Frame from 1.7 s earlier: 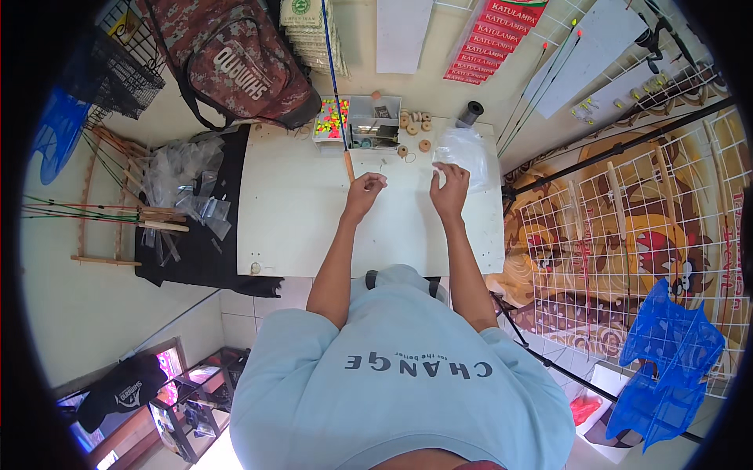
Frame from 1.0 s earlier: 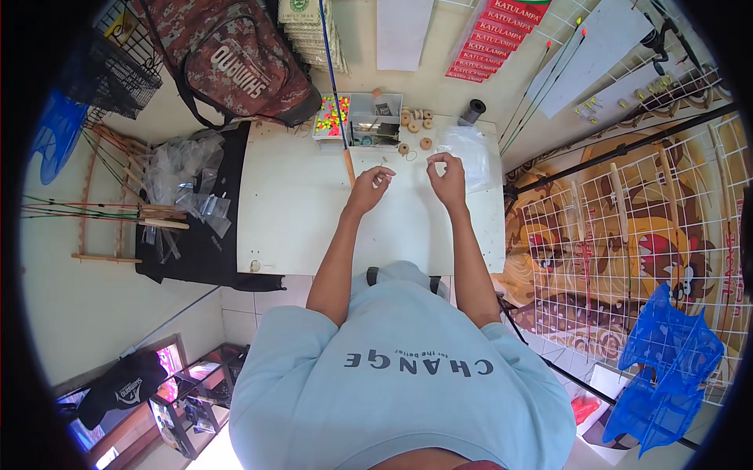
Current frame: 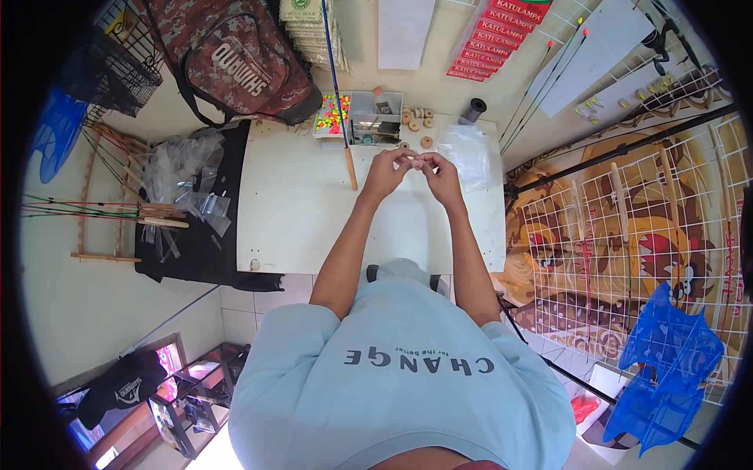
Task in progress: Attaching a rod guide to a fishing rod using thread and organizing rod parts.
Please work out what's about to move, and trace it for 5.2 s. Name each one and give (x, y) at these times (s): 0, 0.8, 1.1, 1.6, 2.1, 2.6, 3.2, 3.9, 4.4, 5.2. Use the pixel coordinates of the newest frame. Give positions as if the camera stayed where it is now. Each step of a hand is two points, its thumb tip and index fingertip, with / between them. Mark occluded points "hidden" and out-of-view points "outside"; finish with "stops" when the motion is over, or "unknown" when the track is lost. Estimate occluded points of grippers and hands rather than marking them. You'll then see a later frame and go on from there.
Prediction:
left hand: (416, 165)/(414, 153) (378, 154)/(377, 154) (384, 178)/(384, 172) (374, 168)/(378, 169) (385, 160)/(388, 159) (387, 160)/(388, 158) (391, 166)/(393, 162) (402, 171)/(401, 163) (374, 159)/(374, 157) (334, 135)/(333, 136)
right hand: (419, 164)/(417, 161) (452, 167)/(446, 164) (467, 150)/(465, 150) (457, 148)/(453, 149) (432, 167)/(430, 145) (419, 159)/(417, 156) (401, 169)/(399, 155) (410, 175)/(410, 172) (390, 158)/(391, 150) (349, 138)/(346, 124)

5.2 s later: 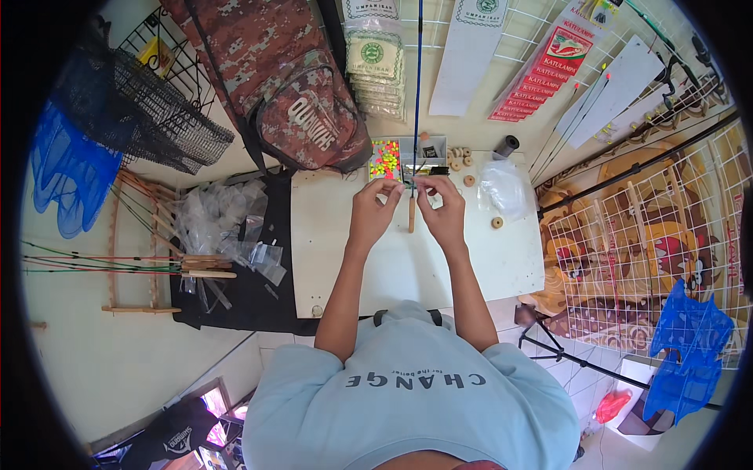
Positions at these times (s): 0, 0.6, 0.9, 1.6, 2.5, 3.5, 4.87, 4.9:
blue fishing rod with wooden handle: (416, 117) (416, 117) (416, 117) (416, 117) (417, 106) (410, 81) (404, 17) (403, 16)
left hand: (404, 188)/(400, 188) (415, 174)/(412, 172) (405, 160)/(404, 148) (408, 157)/(406, 148) (407, 162)/(409, 156) (408, 141)/(408, 134) (402, 60)/(390, 41) (402, 60)/(390, 40)
right hand: (419, 191)/(417, 178) (422, 178)/(423, 172) (421, 165)/(420, 164) (419, 161)/(417, 162) (416, 164)/(416, 160) (416, 145)/(418, 134) (417, 66)/(423, 60) (416, 64)/(422, 59)

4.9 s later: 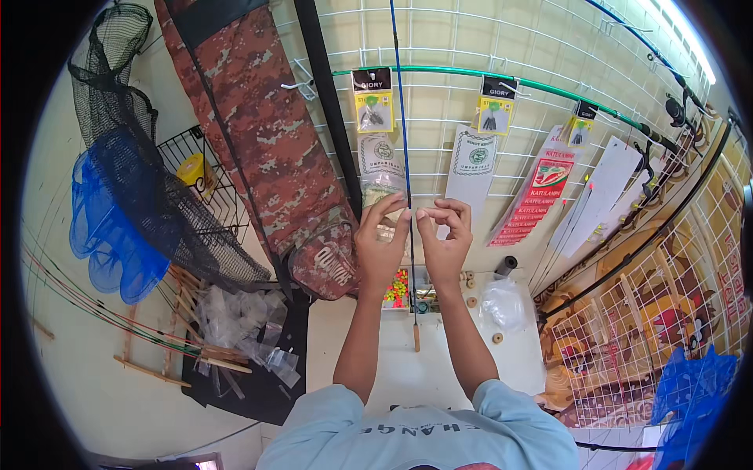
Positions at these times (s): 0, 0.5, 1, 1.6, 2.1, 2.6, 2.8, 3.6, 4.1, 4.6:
blue fishing rod with wooden handle: (407, 182) (411, 184) (413, 188) (411, 180) (413, 171) (403, 164) (403, 161) (401, 163) (401, 177) (398, 200)
left hand: (408, 214)/(399, 196) (410, 211)/(405, 194) (411, 211)/(406, 195) (407, 203)/(404, 193) (413, 200)/(410, 189) (406, 196)/(403, 192) (407, 193)/(400, 189) (405, 198)/(394, 180) (402, 215)/(399, 205) (402, 242)/(398, 233)
right hand: (420, 217)/(424, 212) (419, 214)/(424, 208) (419, 212)/(423, 206) (416, 206)/(420, 197) (419, 206)/(422, 197) (413, 205)/(418, 191) (410, 204)/(414, 188) (417, 195)/(417, 190) (411, 214)/(412, 211) (409, 238)/(411, 239)

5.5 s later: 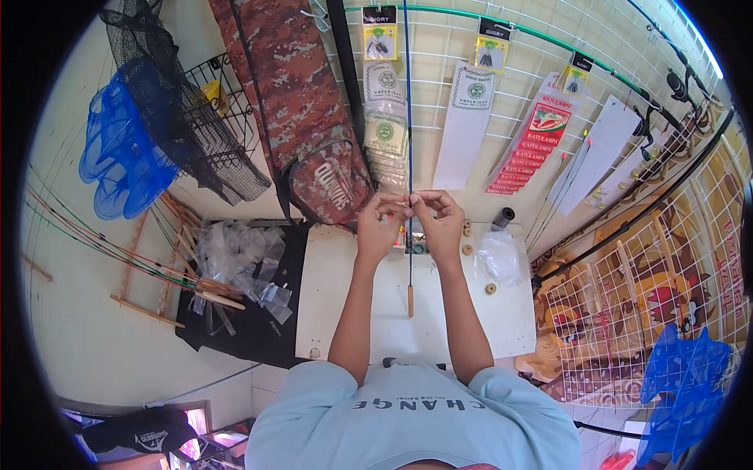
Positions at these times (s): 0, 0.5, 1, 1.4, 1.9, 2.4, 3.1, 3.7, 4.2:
blue fishing rod with wooden handle: (409, 167) (414, 204) (420, 265) (421, 299) (421, 299) (423, 298) (424, 294) (428, 295) (438, 296)
left hand: (409, 210)/(400, 199) (415, 242)/(402, 236) (415, 299)/(404, 291) (412, 337)/(408, 327) (426, 317)/(418, 296) (428, 314)/(425, 300) (422, 325)/(421, 315) (424, 324)/(423, 311) (435, 323)/(433, 310)
right hand: (413, 198)/(413, 196) (420, 234)/(419, 229) (421, 296)/(422, 289) (420, 336)/(422, 330) (422, 340)/(422, 337) (437, 330)/(438, 327) (435, 323)/(439, 322) (437, 324)/(443, 321) (449, 322)/(450, 318)

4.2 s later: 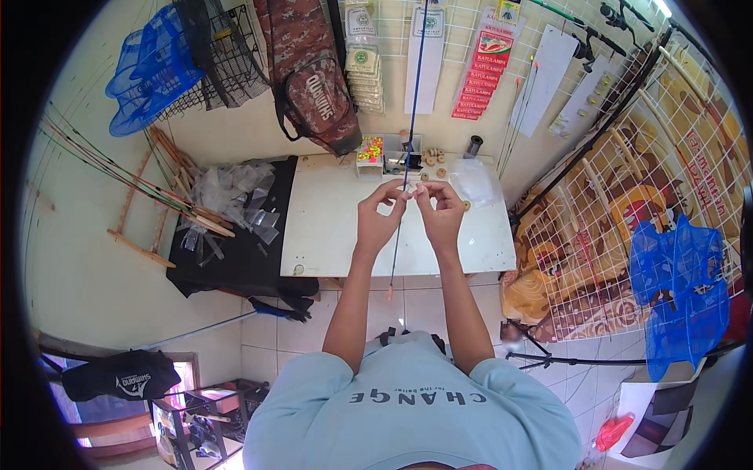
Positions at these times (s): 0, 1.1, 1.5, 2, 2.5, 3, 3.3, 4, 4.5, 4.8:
blue fishing rod with wooden handle: (407, 167) (409, 170) (407, 173) (404, 171) (415, 169) (415, 172) (420, 175) stops

